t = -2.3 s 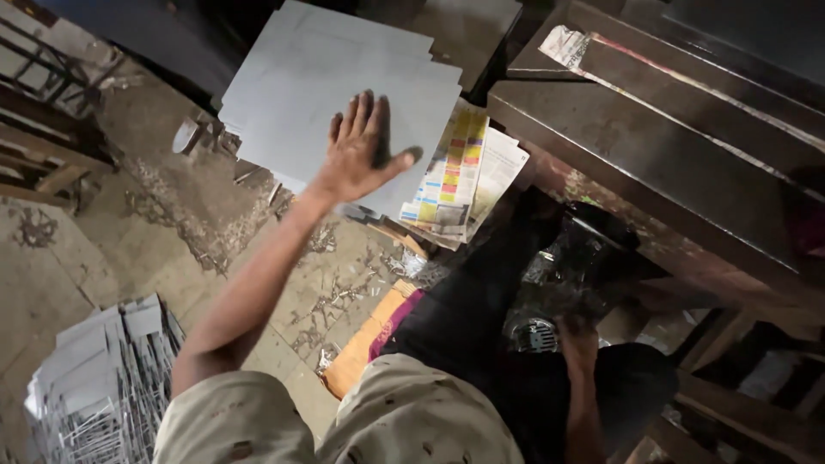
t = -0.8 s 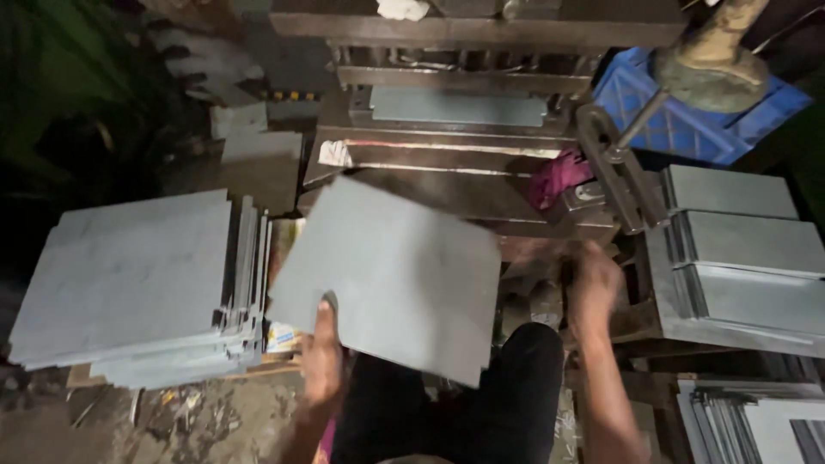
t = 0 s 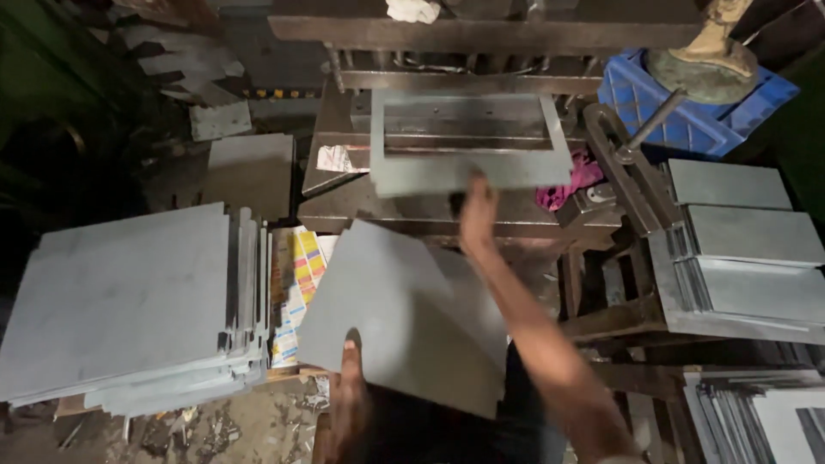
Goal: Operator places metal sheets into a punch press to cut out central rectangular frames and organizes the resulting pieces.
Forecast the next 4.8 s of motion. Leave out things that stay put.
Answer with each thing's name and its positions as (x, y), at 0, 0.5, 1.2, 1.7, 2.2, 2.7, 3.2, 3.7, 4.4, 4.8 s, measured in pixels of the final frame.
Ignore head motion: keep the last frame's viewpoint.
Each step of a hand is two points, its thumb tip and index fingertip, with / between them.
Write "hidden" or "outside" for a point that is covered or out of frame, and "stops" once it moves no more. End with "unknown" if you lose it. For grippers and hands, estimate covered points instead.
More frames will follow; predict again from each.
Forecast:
gray metal sheet: (467, 135) (600, 322) (539, 358) (655, 405) outside outside (757, 406) stops
gray metal sheet: (402, 316) (431, 163) (435, 104) (445, 95) (445, 95) (445, 95) (445, 95) (445, 95) (459, 119) (458, 168)
left hand: (356, 364)/(348, 342) (372, 204)/(378, 199) (432, 108)/(432, 125) (470, 272)/(474, 274) (444, 353)/(438, 346) (443, 354)/(439, 354) (441, 356)/(427, 347) (449, 354)/(445, 350) (454, 354)/(455, 352) (453, 351)/(452, 347)
right hand: (482, 175)/(469, 179) (655, 435)/(626, 410) (599, 452)/(584, 437) outside outside (752, 437)/outside (750, 427)/(822, 451) (502, 273)/(493, 279) (455, 141)/(441, 154) (471, 238)/(476, 224)

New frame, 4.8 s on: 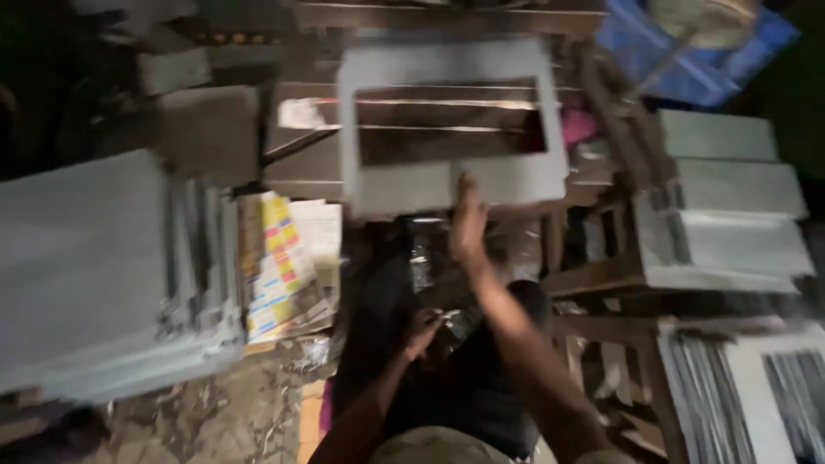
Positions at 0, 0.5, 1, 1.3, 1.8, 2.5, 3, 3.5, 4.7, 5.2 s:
gray metal sheet: (449, 125) (655, 378) outside outside outside outside outside stops
gray metal sheet: (75, 264) (75, 264) (75, 264) (75, 264) (75, 264) (75, 264) (75, 264) (75, 264) (41, 286) (109, 305)
left hand: (445, 316)/(443, 312) (440, 323)/(436, 318) (434, 326)/(426, 321) (441, 322)/(430, 326) (442, 322)/(433, 316) (442, 319)/(432, 314) (440, 321)/(436, 318) (439, 319)/(438, 314) (133, 253)/(40, 243) (204, 376)/(87, 316)
right hand: (465, 204)/(470, 188) (685, 457)/(668, 439) (761, 446)/(727, 442) (794, 403)/outside (757, 399)/(810, 415) (765, 399)/(824, 415) (504, 325)/(511, 310) (476, 308)/(467, 303) (463, 309)/(461, 303) (462, 309)/(462, 300)

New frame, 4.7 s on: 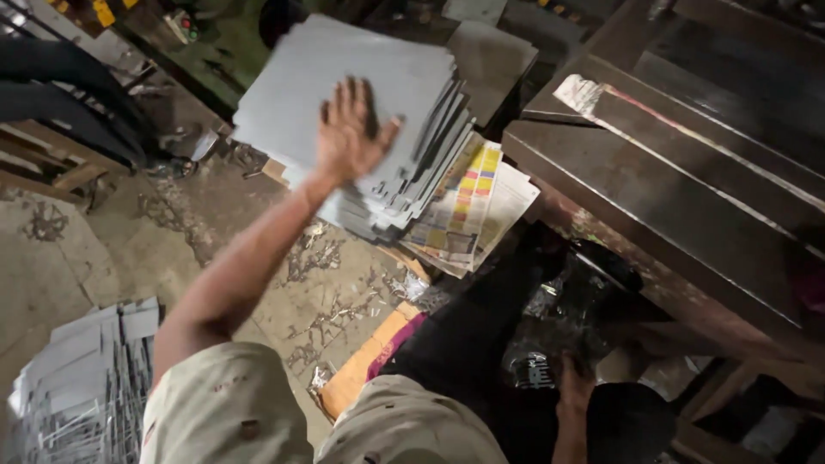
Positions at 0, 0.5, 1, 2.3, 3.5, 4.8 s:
gray metal sheet: (342, 101) (367, 135) (373, 117) (714, 189) (802, 122) hidden
left hand: (401, 115)/(360, 73) (378, 226)/(357, 135) (346, 185)/(340, 153) (619, 199)/(627, 191) (767, 131)/(754, 149) (467, 227)/(477, 206)
right hand: (565, 354)/(567, 349) (565, 353)/(570, 347) (566, 350)/(577, 345) (656, 437)/(647, 437) (572, 421)/(575, 407) (548, 365)/(554, 359)

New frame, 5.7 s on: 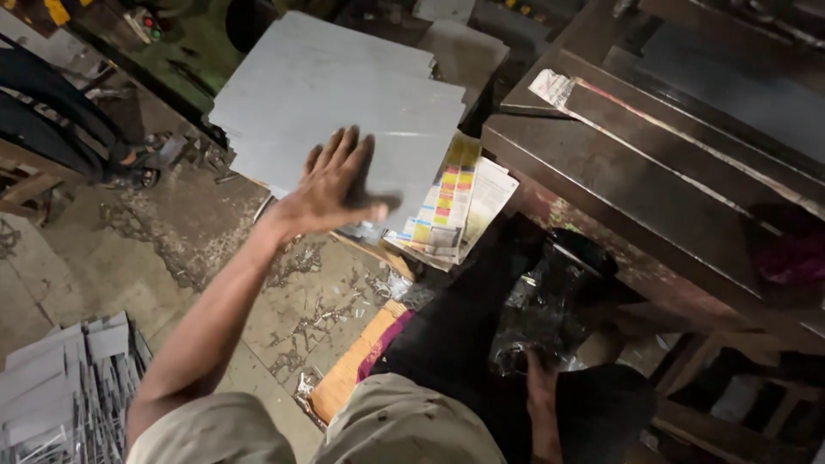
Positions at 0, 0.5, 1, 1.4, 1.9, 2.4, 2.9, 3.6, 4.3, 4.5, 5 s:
gray metal sheet: (741, 110) (741, 110) (741, 110) (750, 129) (717, 380) (637, 403) (625, 424) outside outside stops
gray metal sheet: (355, 142) (365, 119) (474, 256) (488, 239) (662, 145) (726, 95) (748, 87) stops
gray metal sheet: (309, 49) (309, 49) (309, 49) (309, 49) (309, 49) (309, 49) (309, 49) (309, 49) (309, 49) (309, 49) (330, 75)
left hand: (392, 201)/(363, 125) (300, 167)/(288, 121) (416, 247)/(424, 257) (449, 245)/(450, 246) (602, 165)/(602, 160) (722, 99)/(695, 114) (737, 219)/(727, 222) (535, 332)/(539, 329) (533, 339)/(533, 334) (534, 345)/(545, 331) (371, 72)/(335, 32)
right hand: (529, 349)/(539, 338) (554, 332)/(554, 321) (778, 126)/(704, 152) (716, 166)/(711, 152) (637, 449)/(680, 463) outside outside outside outside outside (559, 327)/(588, 317)

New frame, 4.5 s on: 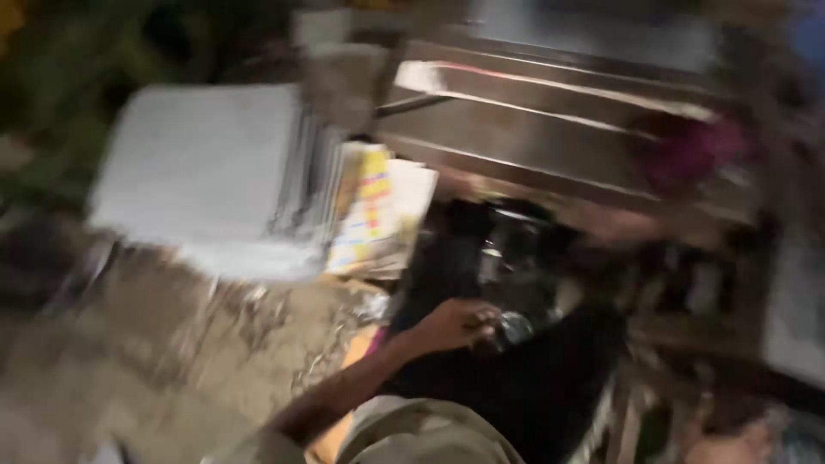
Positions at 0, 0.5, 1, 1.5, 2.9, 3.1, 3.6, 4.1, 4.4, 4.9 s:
gray metal sheet: (593, 28) (593, 28) (593, 28) (593, 28) (640, 299) (608, 316) (575, 334) (690, 402) outside outside
gray metal sheet: (193, 161) (204, 149) (252, 197) (249, 172) (532, 86) (550, 52) (563, 31) (570, 16) stops
left hand: (486, 324)/(492, 308) (236, 127)/(191, 100) (307, 226)/(261, 166) (188, 256)/(188, 221) (492, 111)/(491, 108) (533, 81)/(524, 74) (566, 33)/(554, 58) (542, 251)/(542, 256) (496, 290)/(498, 291) (490, 295)/(491, 293)
right hand: (714, 412)/(732, 421) (504, 299)/(527, 280) (497, 313)/(505, 299) (516, 270)/(519, 262) (603, 408)/(644, 413) (616, 402)/(624, 395) (577, 434)/(596, 429) outside outside outside

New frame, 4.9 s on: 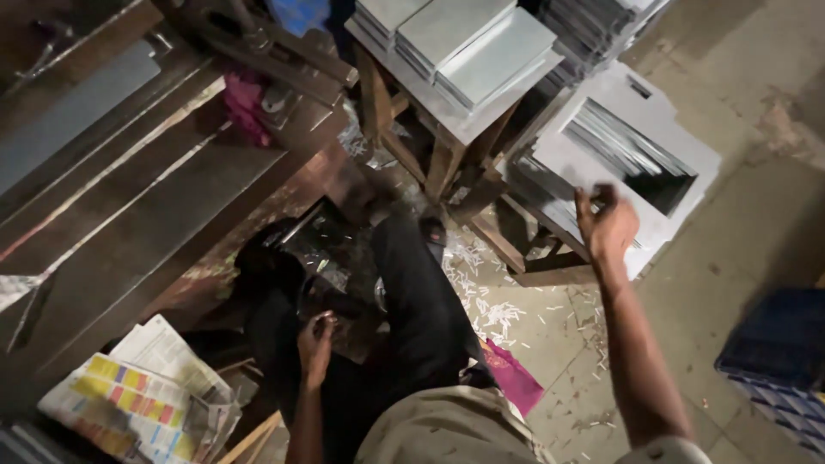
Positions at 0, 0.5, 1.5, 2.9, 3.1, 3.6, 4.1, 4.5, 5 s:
gray metal sheet: (71, 119) (71, 119) (71, 119) (132, 139) (264, 183) (392, 226) (414, 244) (404, 251) (415, 256)
gray metal sheet: outside outside outside (196, 399) (146, 376) (83, 187) (83, 160) (57, 141) (52, 133)
left hand: (330, 318)/(332, 314) (334, 324)/(332, 317) outside outside (118, 457)/(138, 426) (91, 227)/(128, 220) (70, 198)/(81, 185) (32, 173)/(62, 182) (97, 160)/(130, 158)
right hand: (578, 193)/(597, 192) (521, 190)/(548, 168) (336, 308)/(333, 281) (160, 181)/(165, 209) (313, 254)/(302, 230) (420, 312)/(430, 281) (458, 267)/(445, 274) (442, 290)/(439, 283) (446, 323)/(447, 291)

